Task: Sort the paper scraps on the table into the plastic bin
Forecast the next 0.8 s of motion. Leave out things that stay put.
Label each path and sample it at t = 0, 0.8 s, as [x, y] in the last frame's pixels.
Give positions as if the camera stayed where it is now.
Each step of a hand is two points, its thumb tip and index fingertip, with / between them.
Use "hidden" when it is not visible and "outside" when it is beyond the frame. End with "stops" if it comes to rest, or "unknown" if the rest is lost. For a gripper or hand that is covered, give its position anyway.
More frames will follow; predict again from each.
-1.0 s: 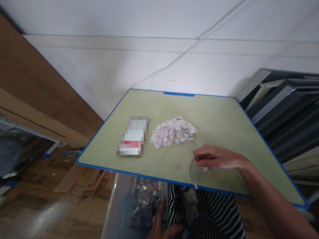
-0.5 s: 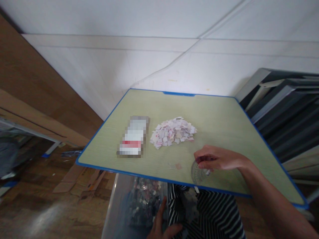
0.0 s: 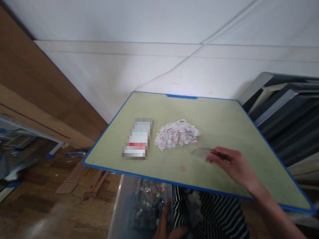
clear plastic protractor: [201, 155] [169, 162]
right hand: [208, 154]/[210, 162] [174, 162]/[182, 171]

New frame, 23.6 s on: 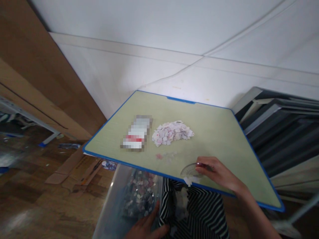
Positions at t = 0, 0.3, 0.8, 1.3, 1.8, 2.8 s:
clear plastic protractor: [191, 171] [192, 174] [200, 169] [177, 152] [157, 155] [165, 155]
left hand: outside/[167, 224] [149, 238]/[167, 226] outside/[168, 226] [152, 238]/[169, 225] [156, 237]/[170, 223] [156, 237]/[172, 223]
right hand: [194, 166]/[202, 175] [195, 171]/[202, 179] [205, 167]/[209, 175] [181, 153]/[186, 164] [163, 154]/[166, 162] [171, 154]/[174, 162]

